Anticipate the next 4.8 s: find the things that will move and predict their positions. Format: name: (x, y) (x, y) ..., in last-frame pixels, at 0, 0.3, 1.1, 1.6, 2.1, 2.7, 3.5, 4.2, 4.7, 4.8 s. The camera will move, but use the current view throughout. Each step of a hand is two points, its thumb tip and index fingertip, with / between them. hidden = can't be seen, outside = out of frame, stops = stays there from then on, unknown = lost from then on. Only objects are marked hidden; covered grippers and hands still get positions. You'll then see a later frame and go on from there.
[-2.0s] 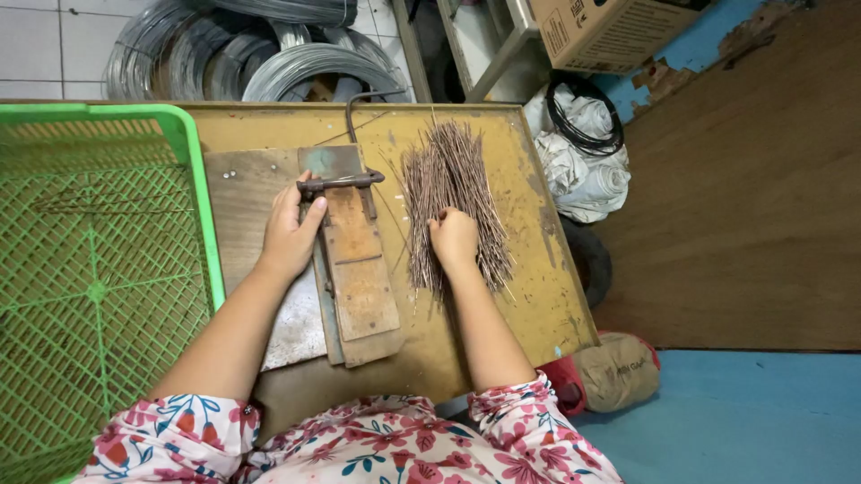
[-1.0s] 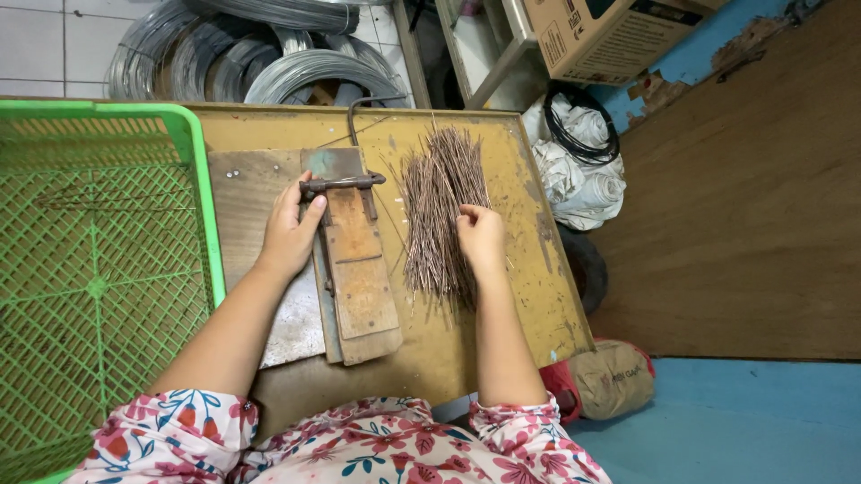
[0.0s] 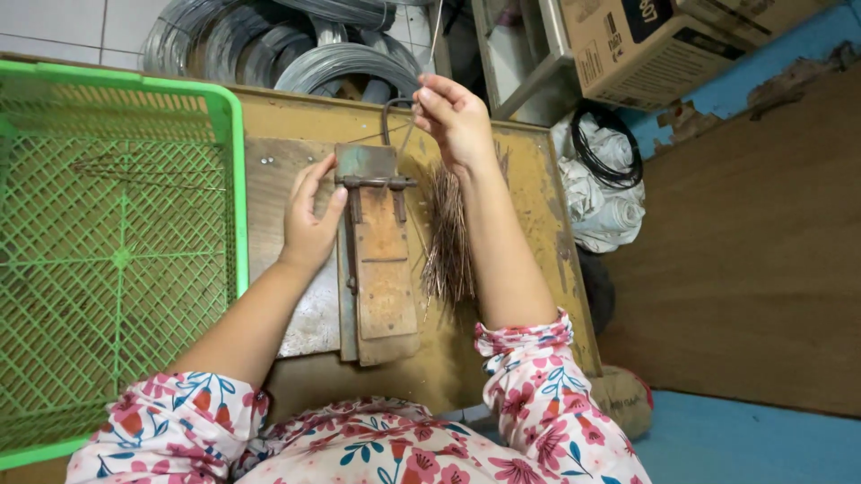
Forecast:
thin copper wires (small bunch): (422, 89) (399, 123) (421, 131) (398, 131) (428, 93) (391, 104) (381, 132) (382, 151) stops
left hand: (341, 188)/(333, 157) (379, 192)/(366, 153) (399, 230)/(396, 208) (392, 206)/(388, 188) (359, 191)/(354, 164) (352, 189)/(357, 173) (378, 111)/(369, 97) (383, 138)/(380, 132) (383, 151)/(379, 143) (381, 151)/(377, 143)
right hand: (417, 94)/(419, 80) (396, 132)/(399, 111) (417, 131)/(424, 113) (392, 160)/(392, 138) (423, 97)/(424, 80) (388, 114)/(383, 104) (382, 165)/(376, 149) (382, 172)/(380, 162) stops

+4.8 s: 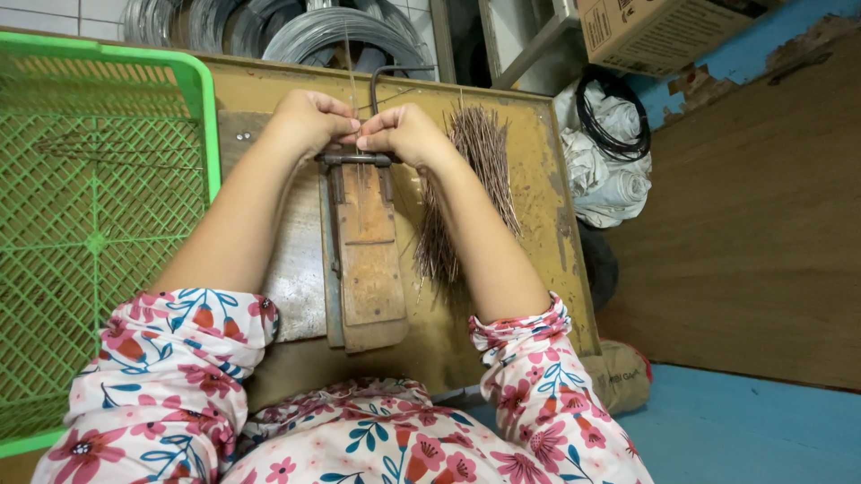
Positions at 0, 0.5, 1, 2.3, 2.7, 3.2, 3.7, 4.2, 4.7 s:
left hand: (358, 124)/(355, 115) (353, 139)/(351, 125) (364, 147)/(359, 135) (360, 119)/(357, 108) (357, 120)/(353, 109) (353, 129)/(349, 115) (356, 126)/(350, 109) (360, 124)/(356, 107) (363, 126)/(357, 107)
right hand: (355, 144)/(356, 131) (356, 151)/(356, 141) (359, 148)/(362, 148) (365, 240)/(368, 230) (364, 236)/(367, 221) (367, 240)/(363, 233) (388, 254)/(370, 236) (388, 262)/(366, 248) (399, 237)/(370, 230)

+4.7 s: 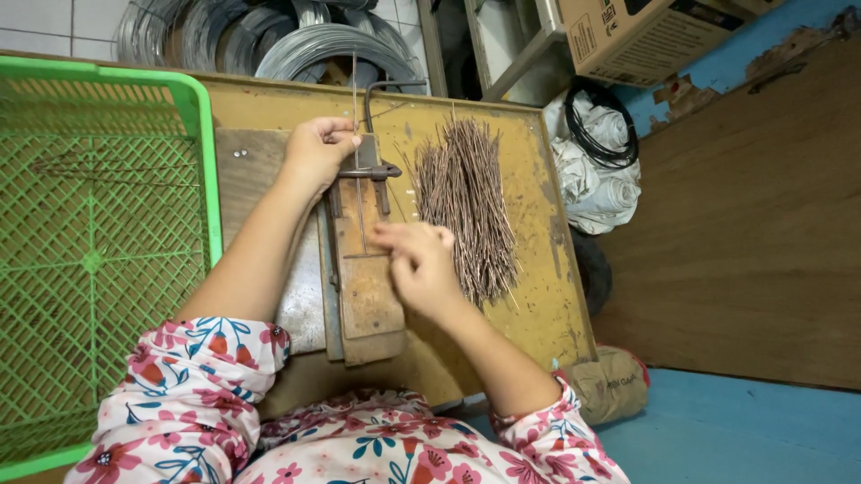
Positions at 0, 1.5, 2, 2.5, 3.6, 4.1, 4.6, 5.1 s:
bent metal lever handle of the bending jig: (367, 100) (380, 46) (380, 44) (386, 21) (388, 28) (401, 21) (424, 60) (455, 289)
left hand: (360, 142)/(354, 123) (363, 152)/(357, 135) (323, 105)/(348, 149) (305, 146)/(340, 152) (303, 139)/(337, 150) (305, 142)/(336, 149) (309, 144)/(338, 151) (313, 148)/(342, 154)
right hand: (398, 250)/(370, 243) (379, 91)/(377, 92) (374, 89)/(373, 95) (375, 55)/(375, 63) (378, 77)/(374, 83) (390, 54)/(383, 69) (402, 76)/(407, 62) (419, 204)/(419, 197)

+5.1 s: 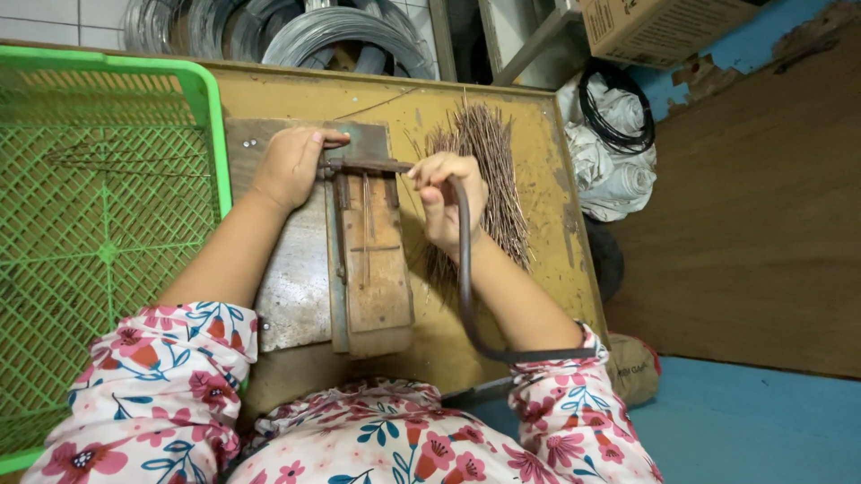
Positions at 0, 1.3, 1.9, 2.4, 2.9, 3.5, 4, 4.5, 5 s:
thin copper wires (small bunch): (366, 208) (366, 208) (366, 208) (366, 208) (366, 208) (335, 138) (357, 121) (366, 95) (329, 141)
bent metal lever handle of the bending jig: (465, 276) (429, 5) (388, 13) (381, 56) (379, 88) stops
left hand: (319, 132)/(348, 139) (318, 130)/(342, 134) (315, 130)/(343, 135) (314, 136)/(342, 136) (322, 138)/(346, 138) (330, 120)/(339, 112) (358, 138)/(363, 126) (358, 118)/(364, 107) (339, 153)/(330, 131)
right hand: (427, 189)/(428, 182) (413, 7)/(403, 39) (384, 86)/(379, 95) (372, 122)/(384, 126) (381, 119)/(362, 106) (374, 112)/(362, 104) (388, 101)/(382, 87) (390, 74)/(389, 40) (346, 128)/(345, 96)

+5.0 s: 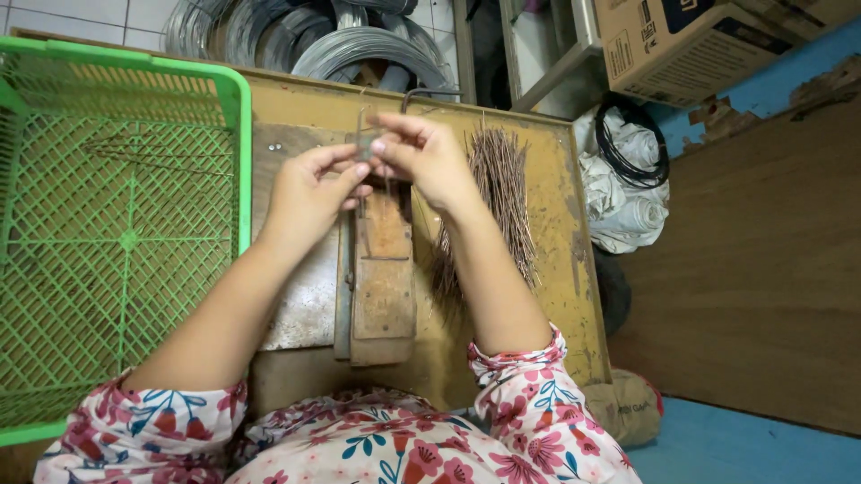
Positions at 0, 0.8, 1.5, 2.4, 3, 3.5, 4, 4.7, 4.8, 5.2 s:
thin copper wires (small bunch): (366, 155) (193, 213) (155, 196) (137, 212) stops
thin copper wires (small bunch): hidden hidden hidden hidden hidden hidden (489, 236) (500, 205) (501, 186) (453, 143)
left hand: (366, 166)/(360, 145) (194, 170)/(187, 155) (129, 159)/(108, 167) (477, 211)/(490, 197) (479, 248)/(485, 230) (469, 250)/(479, 212) (474, 253)/(481, 216) (506, 207)/(511, 192) (502, 195)/(504, 173) (455, 155)/(453, 131)
right hand: (376, 143)/(378, 114) (247, 193)/(229, 172) (206, 184)/(196, 177) (487, 221)/(488, 211) (476, 231)/(478, 224) (474, 232)/(470, 230) (484, 240)/(487, 237) (492, 233)/(492, 221) (479, 225)/(487, 212) (439, 202)/(441, 187)

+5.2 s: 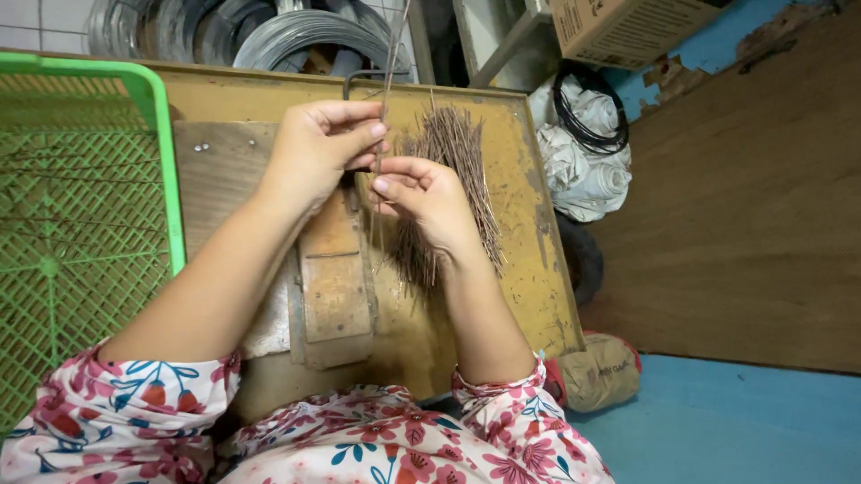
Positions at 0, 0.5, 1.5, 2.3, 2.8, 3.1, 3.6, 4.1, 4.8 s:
thin copper wires (small bunch): (383, 118) (359, 131) (341, 129) (328, 138) (339, 125) (407, 74) (374, 84) (346, 85) (325, 122)
left hand: (386, 130)/(383, 105) (345, 195)/(344, 173) (340, 204)/(338, 179) (325, 145)/(321, 122) (338, 133)/(333, 108) (302, 151)/(310, 127) (317, 175)/(312, 156) (316, 169)/(311, 159) (316, 168)/(298, 131)
right hand: (377, 183)/(380, 166) (352, 145)/(356, 128) (333, 140)/(338, 109) (325, 188)/(325, 160) (331, 182)/(331, 159) (396, 90)/(394, 75) (367, 86)/(367, 75) (337, 89)/(336, 87) (316, 139)/(322, 133)

